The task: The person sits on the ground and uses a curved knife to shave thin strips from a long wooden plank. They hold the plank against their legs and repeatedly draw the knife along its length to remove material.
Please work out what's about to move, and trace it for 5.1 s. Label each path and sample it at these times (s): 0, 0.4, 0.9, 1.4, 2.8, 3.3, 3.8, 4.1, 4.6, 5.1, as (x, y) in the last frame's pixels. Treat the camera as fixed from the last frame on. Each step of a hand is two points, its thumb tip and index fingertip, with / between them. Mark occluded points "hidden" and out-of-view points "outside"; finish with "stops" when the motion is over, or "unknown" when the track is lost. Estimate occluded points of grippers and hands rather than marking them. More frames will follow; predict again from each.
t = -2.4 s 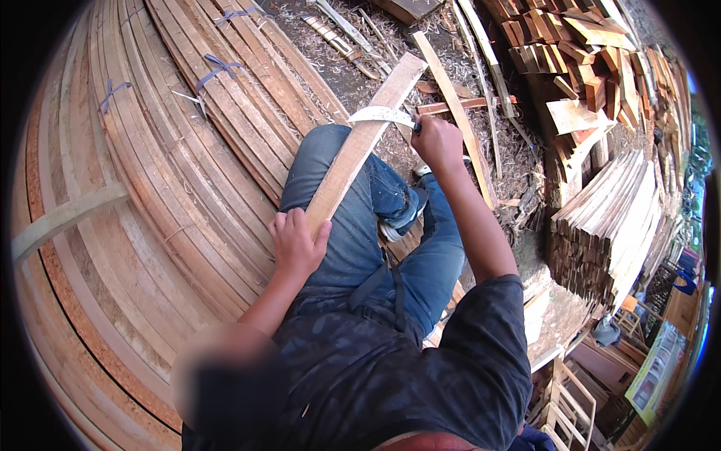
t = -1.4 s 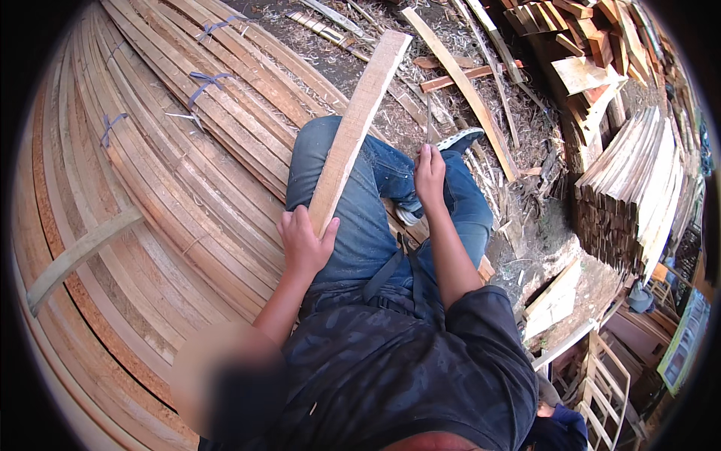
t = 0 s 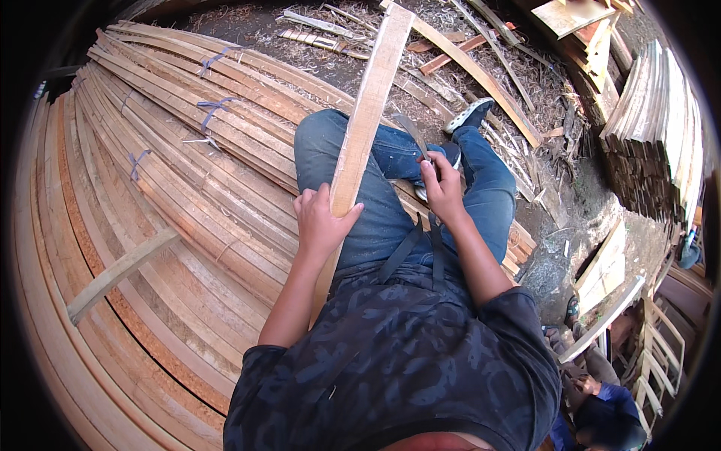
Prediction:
long pale wooden plank: (347, 180) (338, 163) (321, 158) (326, 167) (327, 160) (421, 179) (377, 199) (367, 199) (372, 195) (375, 188)
curved knife: (420, 142) (454, 144) (384, 113) (440, 34) (415, 131) (545, 150) (464, 163) (420, 180) (434, 171) (444, 167)
left hand: (358, 207)/(333, 198) (345, 197)/(326, 184) (327, 180)/(314, 179) (331, 179)/(320, 180) (335, 179)/(326, 166) (436, 195)/(431, 174) (376, 217)/(365, 194) (373, 211)/(357, 194) (375, 208)/(365, 193) (377, 201)/(370, 187)
right hand: (422, 163)/(421, 159) (453, 170)/(447, 168) (401, 136)/(403, 126) (446, 48)/(452, 50) (420, 152)/(418, 154) (523, 163)/(511, 166) (457, 182)/(451, 182) (428, 206)/(432, 198) (444, 192)/(451, 183) (450, 193)/(460, 189)

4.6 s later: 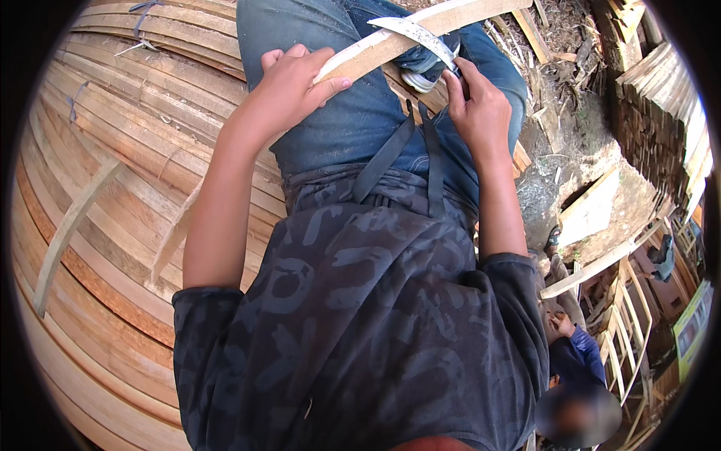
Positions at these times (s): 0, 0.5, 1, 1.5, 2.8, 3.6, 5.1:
long pale wooden plank: (344, 68) (348, 60) (354, 62) (354, 56) (359, 59) (364, 56) (369, 50)
curved knife: (434, 45) (448, 43) (450, 47) (597, 120) (470, 15) (466, 5) outside
left hand: (347, 84)/(333, 67) (350, 76)/(342, 60) (357, 76)/(352, 57) (357, 69)/(350, 58) (362, 69)/(345, 66) (370, 81)/(351, 61) (370, 75)/(352, 60)
right hand: (446, 73)/(456, 63) (453, 76)/(467, 75) (451, 68)/(466, 69) (583, 136)/(576, 139) (497, 37)/(503, 40) (482, 25)/(491, 29) (537, 10)/(544, 24)

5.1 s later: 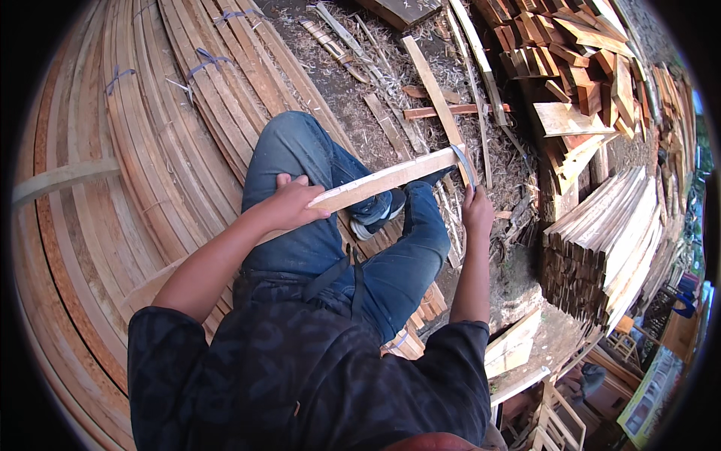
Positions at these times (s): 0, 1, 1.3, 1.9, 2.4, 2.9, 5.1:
long pale wooden plank: (332, 200) (331, 196) (334, 197) (332, 197) (334, 196) (334, 197) (319, 219)
curved knife: (466, 168) (412, 168) (422, 166) (464, 170) (470, 160) (466, 156) (425, 226)
right hand: (469, 184)/(473, 194) (417, 188)/(427, 195) (429, 183)/(439, 190) (464, 191)/(467, 202) (473, 175)/(479, 187) (467, 171)/(475, 181) (456, 192)/(440, 191)

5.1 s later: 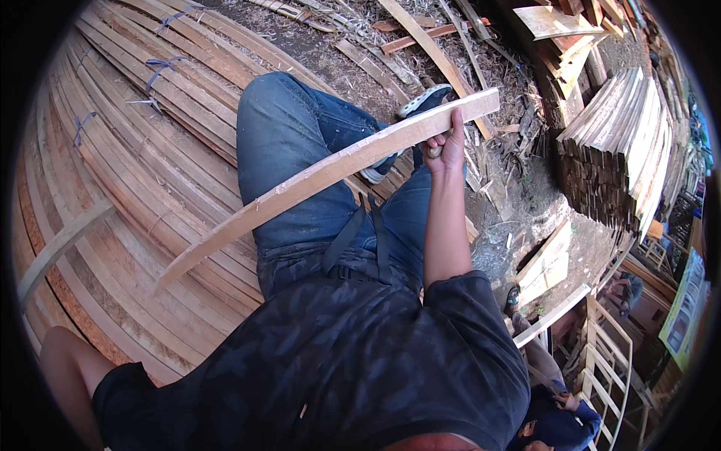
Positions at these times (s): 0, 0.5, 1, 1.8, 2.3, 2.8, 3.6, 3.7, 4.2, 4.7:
long pale wooden plank: (321, 175) (309, 188) (295, 194) (302, 188) (315, 183) (300, 194) (308, 156) (305, 150) (279, 118) (278, 116)
curved knife: (435, 150) (436, 149) (430, 144) (441, 146) (434, 148) (438, 133) (435, 100) (427, 95) (429, 66) (350, 105)
right hand: (457, 106)/(439, 110) (458, 107)/(440, 112) (457, 104)/(439, 111) (463, 106)/(442, 105) (456, 107)/(439, 113) (463, 93)/(445, 99) (459, 55)/(440, 63) (454, 49)/(430, 57) (422, 79)/(408, 92) (355, 130)/(359, 128)

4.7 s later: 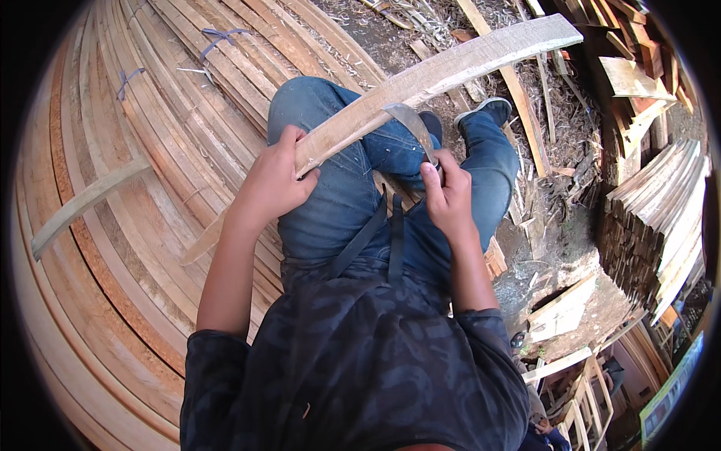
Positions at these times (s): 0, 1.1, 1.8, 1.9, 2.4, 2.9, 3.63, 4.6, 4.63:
curved knife: (421, 135) (422, 142) (425, 130) (403, 131) (406, 133) (536, 94) (435, 96) (429, 103) (429, 104)
left hand: (316, 166)/(300, 144) (352, 156)/(326, 138) (339, 154)/(318, 138) (334, 154)/(315, 138) (326, 153)/(315, 135) (325, 150)/(316, 131) (328, 145)/(318, 130) stops
right hand: (420, 164)/(424, 162) (425, 170)/(439, 170) (407, 169)/(416, 173) (387, 174)/(398, 177) (399, 172)/(406, 175) (497, 119)/(499, 134) (437, 113)/(458, 123) (426, 115)/(460, 139) (427, 115)/(461, 140)

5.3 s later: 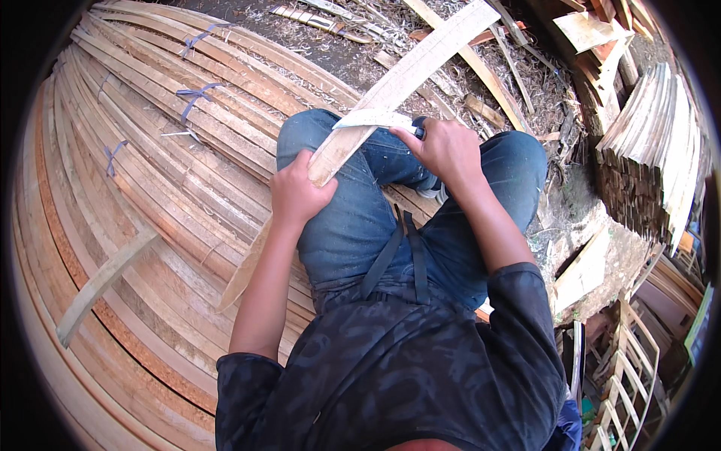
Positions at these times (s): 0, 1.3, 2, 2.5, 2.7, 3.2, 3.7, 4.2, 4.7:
long pale wooden plank: (338, 148) (339, 146) (340, 148) (339, 148) (340, 147) (326, 158) (333, 157) (333, 154) (341, 150)
curved knife: (392, 120) (413, 99) (390, 102) (373, 117) (440, 68) (374, 117) (359, 114) (385, 105) (372, 104)
left hand: (331, 174)/(315, 162) (342, 171)/(321, 157) (340, 172)/(320, 158) (348, 164)/(320, 160) (345, 163)/(319, 162) (331, 182)/(309, 168) (332, 180)/(316, 168) stops
right hand: (393, 134)/(433, 141) (412, 110)/(454, 120) (391, 116)/(428, 127) (375, 130)/(419, 135) (438, 80)/(481, 103) (375, 130)/(420, 145) (360, 127)/(408, 132) (386, 116)/(430, 124) (371, 115)/(422, 123)

